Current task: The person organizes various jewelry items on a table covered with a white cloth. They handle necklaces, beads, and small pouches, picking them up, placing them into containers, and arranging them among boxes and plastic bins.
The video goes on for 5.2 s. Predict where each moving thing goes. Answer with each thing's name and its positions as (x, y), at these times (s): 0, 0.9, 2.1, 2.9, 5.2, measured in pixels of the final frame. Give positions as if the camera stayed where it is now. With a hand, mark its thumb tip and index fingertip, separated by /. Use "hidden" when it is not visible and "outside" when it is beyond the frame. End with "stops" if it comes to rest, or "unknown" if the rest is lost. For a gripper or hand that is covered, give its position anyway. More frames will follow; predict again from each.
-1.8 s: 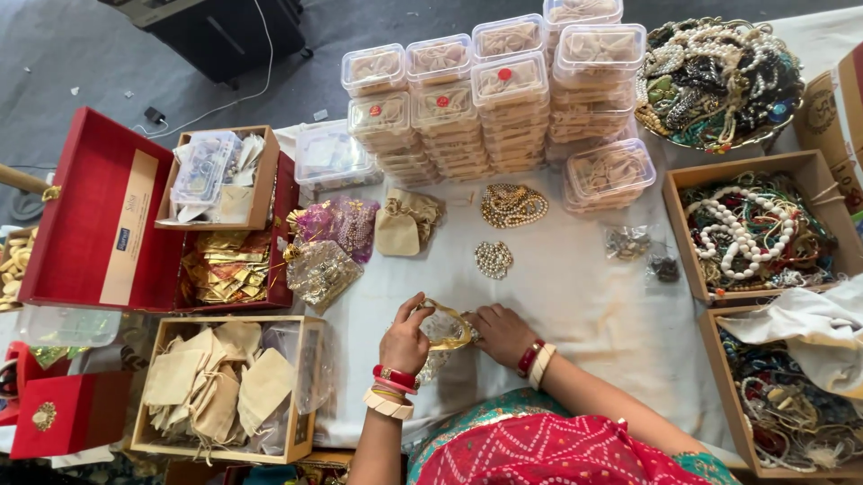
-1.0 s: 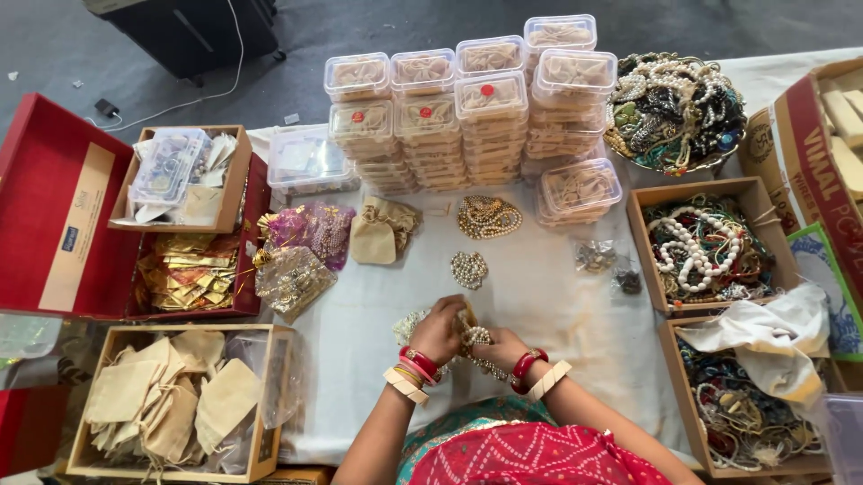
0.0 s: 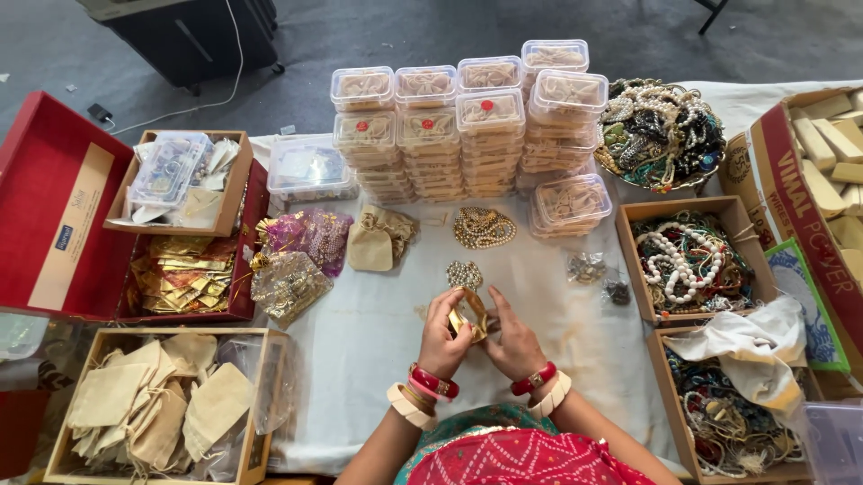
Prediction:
gold organza drawstring pouch: (465, 314) (485, 316) (488, 306) (440, 285) (274, 280)
left hand: (465, 324)/(463, 292) (465, 331)/(464, 321) (426, 321)/(419, 294) (423, 281)/(427, 269) (200, 280)/(194, 290)
right hand: (483, 337)/(492, 289) (515, 314)/(522, 288) (584, 283)/(578, 274) (554, 317)/(555, 305) unknown

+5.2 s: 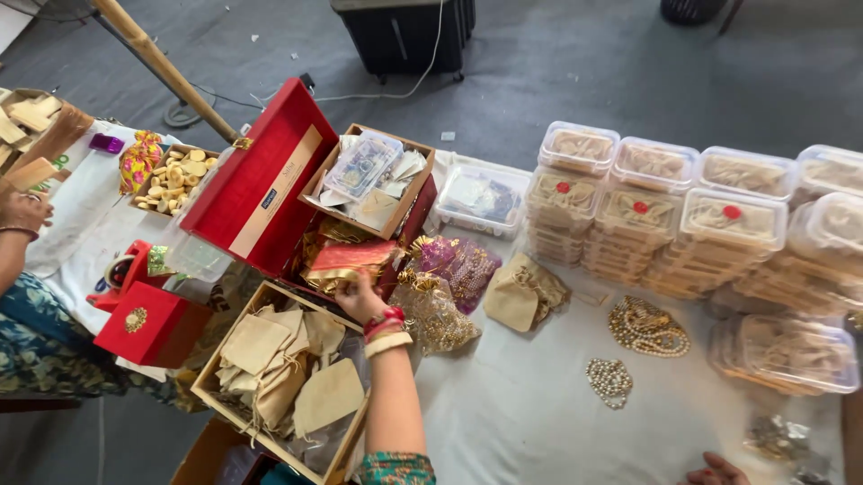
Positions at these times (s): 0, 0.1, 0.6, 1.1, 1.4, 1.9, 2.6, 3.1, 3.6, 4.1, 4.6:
red and gold organza pouches: (351, 261) (361, 275) (455, 322) (460, 332) (460, 332) (460, 332) (460, 332) (460, 332) (460, 332) (458, 320) (509, 377)
shiny gold patterned pouch: hidden hidden (484, 383) (523, 447) (620, 483) (600, 465) (607, 427) (583, 419) (584, 447) (583, 456) (583, 456)
left hand: (357, 273)/(349, 278) (382, 284)/(365, 285) (459, 368)/(458, 364) (553, 430)/(536, 424) (606, 478)/(581, 459) (554, 420)/(551, 412) (604, 454)/(612, 426) (592, 436)/(591, 398) (524, 404)/(516, 394) (447, 329)/(404, 310) (507, 399)/(508, 391)

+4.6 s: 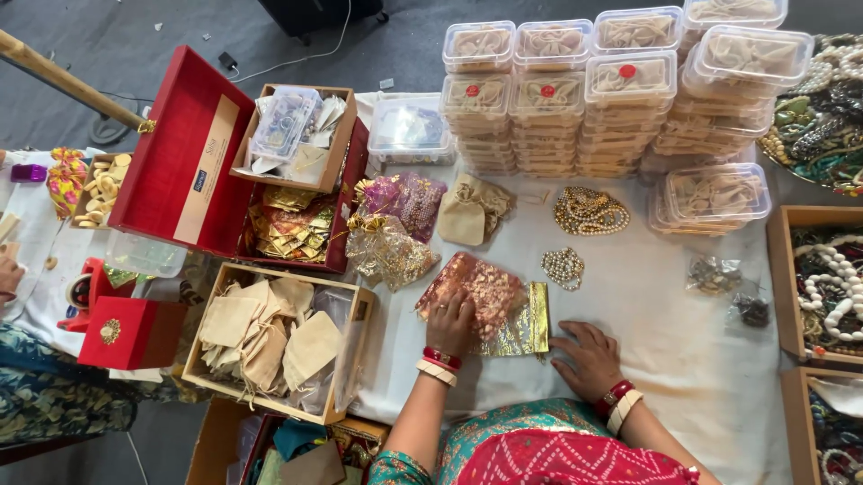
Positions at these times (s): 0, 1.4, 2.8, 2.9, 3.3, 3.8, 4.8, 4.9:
red and gold organza pouches: (471, 292) (421, 329) hidden hidden hidden hidden (413, 321) (413, 321)
small clear plastic bag: hidden hidden hidden hidden outside outside (591, 326) (584, 342)
left hand: (472, 310)/(470, 304) (510, 333)/(488, 296) (548, 330)/(547, 290) (546, 329)/(546, 292) (541, 318)/(542, 286) (547, 326)/(543, 294) (566, 335)/(556, 334) (576, 354)/(559, 350)
right hand: (556, 365)/(552, 344) (559, 365)/(555, 345) outside outside outside outside (602, 335)/(611, 316) (582, 342)/(595, 314)

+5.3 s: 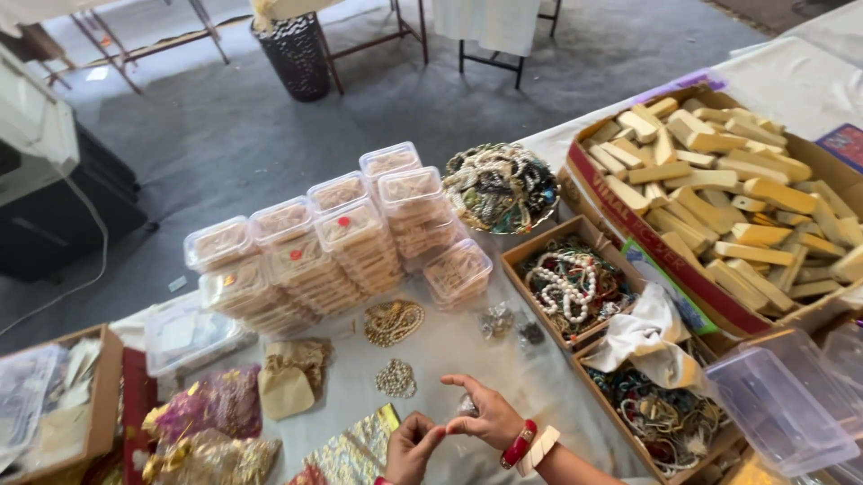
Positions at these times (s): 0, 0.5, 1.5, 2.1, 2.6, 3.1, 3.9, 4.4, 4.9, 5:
small clear plastic bag: (460, 411) (427, 430) (437, 399) (444, 425) (376, 407) (351, 421) (351, 432) (371, 438) (376, 428) (390, 407)
gold and white pearl necklace: (392, 322) (392, 322) (392, 322) (392, 322) (392, 322) (384, 318) (378, 414) (345, 470) (378, 429) (389, 407)
left hand: (441, 428)/(433, 435) (437, 417)/(436, 416) (458, 433)/(448, 433) (404, 394)/(400, 372) (331, 400)/(341, 384) (292, 422)/(320, 397) (302, 440)/(331, 412) (317, 451)/(351, 412) (336, 427)/(379, 388) (351, 422)/(394, 392)
right hand: (448, 426)/(445, 380) (437, 468)/(417, 466) (453, 413)/(436, 391) (432, 435)/(420, 389) (415, 387)/(397, 389) (405, 335)/(378, 306) (386, 421)/(376, 408) (361, 483)/(341, 453) (392, 436)/(390, 404) (407, 399)/(408, 394)

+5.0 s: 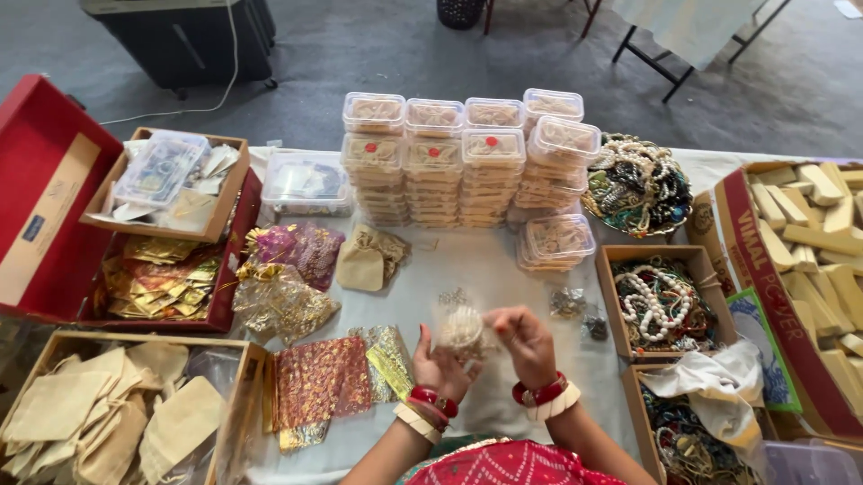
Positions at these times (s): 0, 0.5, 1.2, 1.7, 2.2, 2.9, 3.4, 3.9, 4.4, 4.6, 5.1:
small clear plastic bag: (461, 330) (486, 323) (480, 346) (481, 346) (480, 357) (489, 363) (474, 348) (477, 351) (482, 366) (479, 345) (486, 359)
gold and white pearl necklace: (460, 330) (471, 335) (465, 355) (468, 353) (465, 363) (472, 369) (458, 354) (472, 352) (482, 371) (479, 347) (486, 367)
left hand: (415, 326)/(459, 321) (445, 330)/(456, 318) (442, 329)/(469, 319) (456, 332)/(474, 331) (443, 335)/(472, 334) (482, 366)/(492, 350) (462, 343)/(466, 334) (440, 338)/(452, 335) (468, 340)/(467, 348) (460, 335)/(459, 333) (459, 347)/(456, 356)
right hand: (493, 329)/(493, 325) (511, 321)/(508, 299) (490, 350)/(482, 341) (490, 359)/(485, 329) (496, 367)/(491, 336) (494, 376)/(490, 350) (518, 335)/(523, 328) (514, 346)/(512, 344) (509, 344)/(509, 342) (508, 342)/(505, 339) (520, 351)/(519, 347)

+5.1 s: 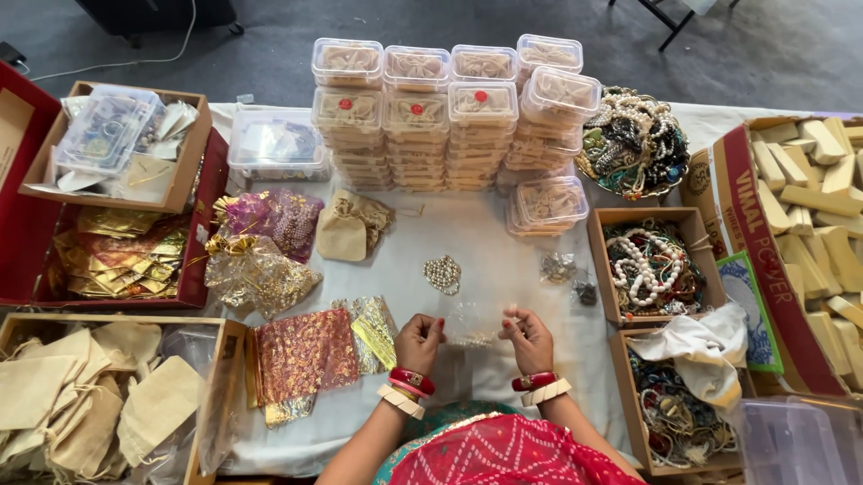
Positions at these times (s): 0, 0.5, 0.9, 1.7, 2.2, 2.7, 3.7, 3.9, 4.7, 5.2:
shiny gold patterned pouch: (371, 333) (371, 333) (371, 333) (379, 329) (382, 321) (395, 325) (396, 320) (399, 322) (399, 321) (403, 353)
small clear plastic bag: (472, 330) (461, 343) (471, 337) (475, 329) (473, 330) (473, 332) (482, 321) (476, 317) (461, 344) (466, 343)
gold and white pearl necklace: (472, 338) (461, 344) (470, 337) (473, 329) (470, 330) (470, 332) (481, 321) (476, 318) (454, 347) (463, 347)
left hand: (444, 321)/(441, 329) (436, 331)/(430, 323) (461, 352)/(457, 328) (372, 326)/(358, 329) (400, 326)/(379, 317) (425, 333)/(421, 334) (426, 331)/(422, 329) (427, 330)/(428, 330) (426, 318)/(426, 313) (452, 337)/(450, 329)
right hand: (506, 321)/(505, 316) (481, 361)/(475, 331) (488, 333)/(491, 322) (490, 329)/(488, 326) (487, 331)/(487, 329) (485, 332)/(485, 331) (498, 330)/(497, 322) (492, 330)/(491, 318) (464, 348)/(465, 337) (468, 340)/(467, 331)

